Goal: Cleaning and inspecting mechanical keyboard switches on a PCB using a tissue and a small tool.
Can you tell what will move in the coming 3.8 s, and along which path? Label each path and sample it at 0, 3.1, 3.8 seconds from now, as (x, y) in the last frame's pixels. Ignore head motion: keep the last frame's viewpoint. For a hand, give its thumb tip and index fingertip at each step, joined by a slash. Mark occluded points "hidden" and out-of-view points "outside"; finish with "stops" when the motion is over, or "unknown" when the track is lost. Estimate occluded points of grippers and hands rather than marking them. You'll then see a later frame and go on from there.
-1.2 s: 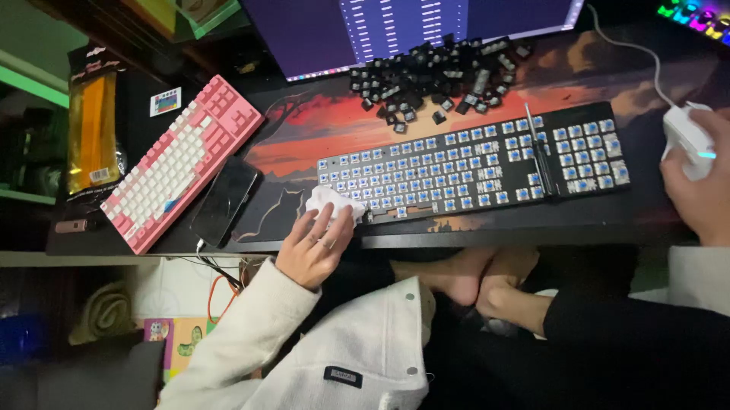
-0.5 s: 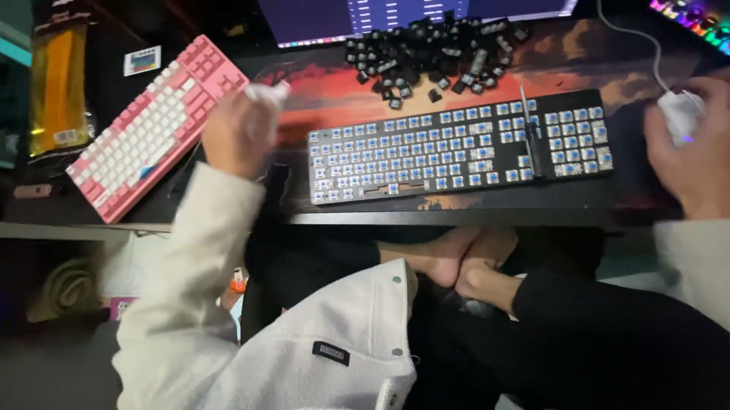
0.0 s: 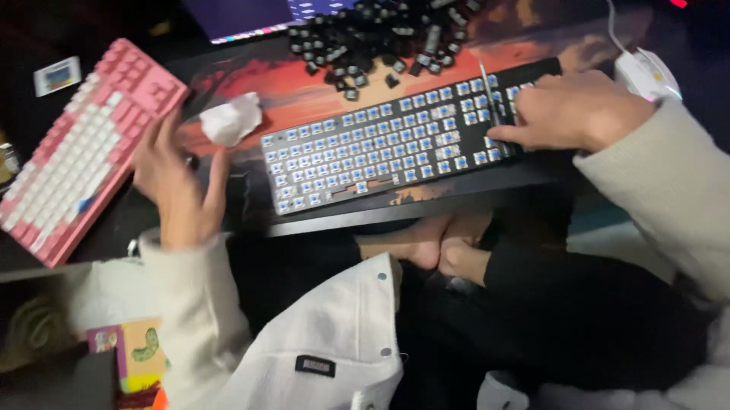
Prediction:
black-handled screwdriver: (496, 112) (515, 69) (522, 65)
left hand: (224, 151)/(180, 109) (281, 182)/(259, 157) (282, 184)/(260, 161)
right hand: (488, 135)/(539, 129) (521, 39)/outside (508, 52)/outside

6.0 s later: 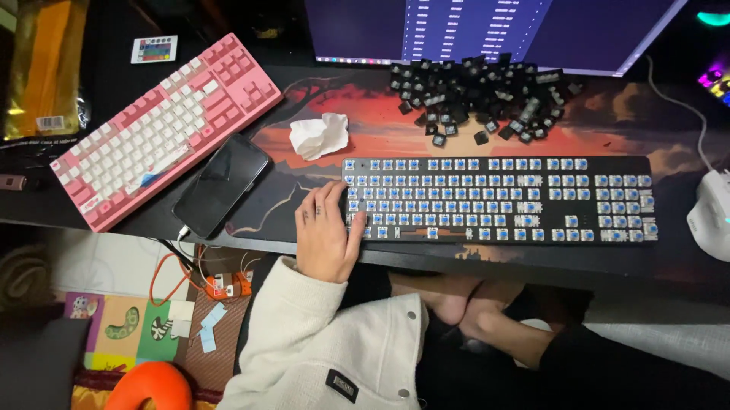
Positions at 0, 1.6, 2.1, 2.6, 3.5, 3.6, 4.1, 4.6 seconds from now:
black-handled screwdriver: hidden hidden hidden hidden hidden hidden (715, 188) (692, 206)

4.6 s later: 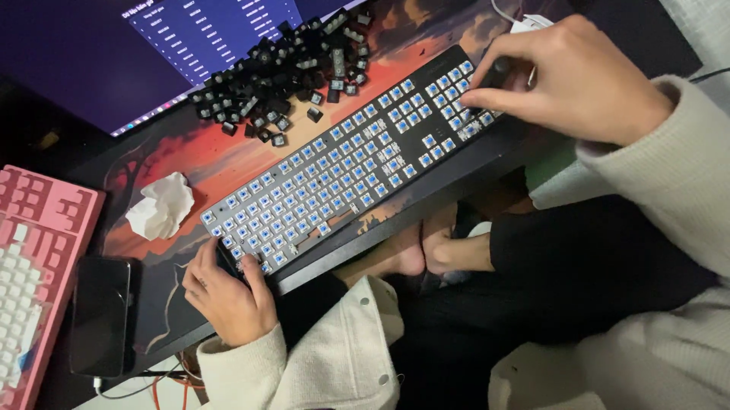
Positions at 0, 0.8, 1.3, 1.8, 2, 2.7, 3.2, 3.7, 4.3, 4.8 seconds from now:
black-handled screwdriver: (490, 82) (483, 106) (466, 113) (462, 122) (463, 118) (462, 123) (464, 126) (469, 125) (467, 128) (464, 129)
right hand: (466, 106)/(484, 88) (457, 131)/(461, 121) (467, 106)/(449, 79) (470, 111)/(448, 87) (472, 102)/(450, 76) (470, 108)/(446, 76) (467, 110)/(458, 84) (469, 110)/(466, 89) (467, 121)/(461, 87) (468, 115)/(459, 95)

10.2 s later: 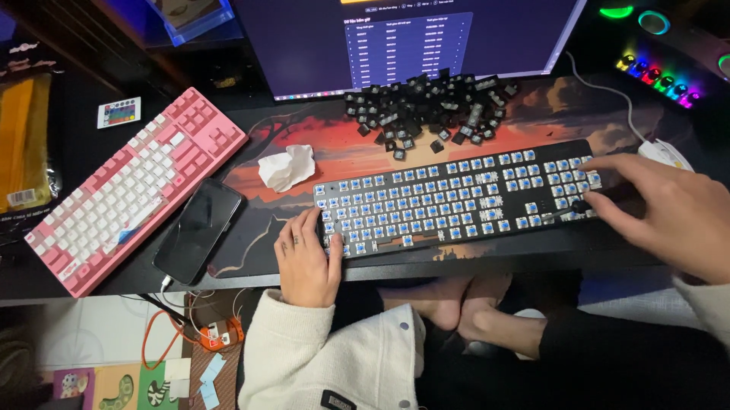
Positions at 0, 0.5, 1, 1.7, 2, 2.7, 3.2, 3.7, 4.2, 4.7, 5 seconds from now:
right hand: (592, 196)/(589, 169) (586, 196)/(591, 180) (592, 197)/(591, 172) (590, 200)/(586, 166) (593, 197)/(588, 168) (589, 201)/(586, 171) (592, 194)/(594, 182) (594, 196)/(590, 169) (592, 188)/(591, 183) (604, 175)/(594, 177) (611, 183)/(605, 158)

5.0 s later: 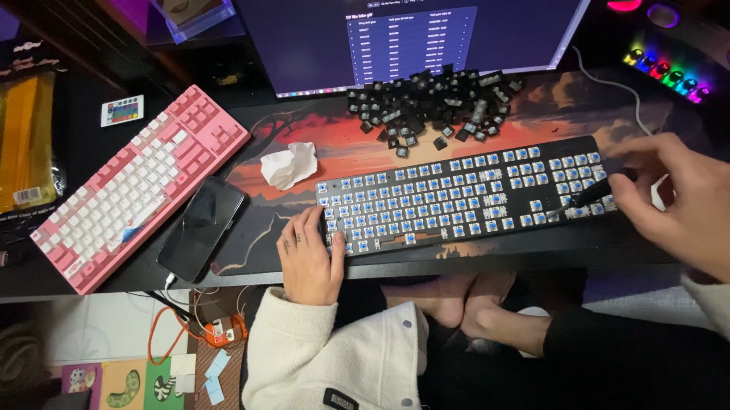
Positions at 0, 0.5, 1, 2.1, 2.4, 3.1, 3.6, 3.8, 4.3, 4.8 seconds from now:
black-handled screwdriver: (591, 194) (587, 185) (585, 187) (519, 177) (514, 199) (516, 210) (513, 211) (518, 210) (550, 216) (528, 214)
left hand: (338, 234)/(320, 208) (336, 233)/(318, 207) (337, 233)/(318, 206) (337, 229)/(332, 226) (340, 233)/(338, 230) (342, 234)/(334, 223) (361, 234)/(319, 188) (402, 247)/(359, 174) (441, 250)/(440, 149) (439, 250)/(436, 151)
right hand: (616, 178)/(611, 152) (615, 164)/(601, 159) (604, 183)/(585, 165) (515, 177)/(528, 170) (504, 200)/(517, 198) (503, 213)/(527, 211) (505, 215)/(536, 218) (512, 212)/(540, 214) (538, 215)/(556, 218) (520, 214)/(536, 214)

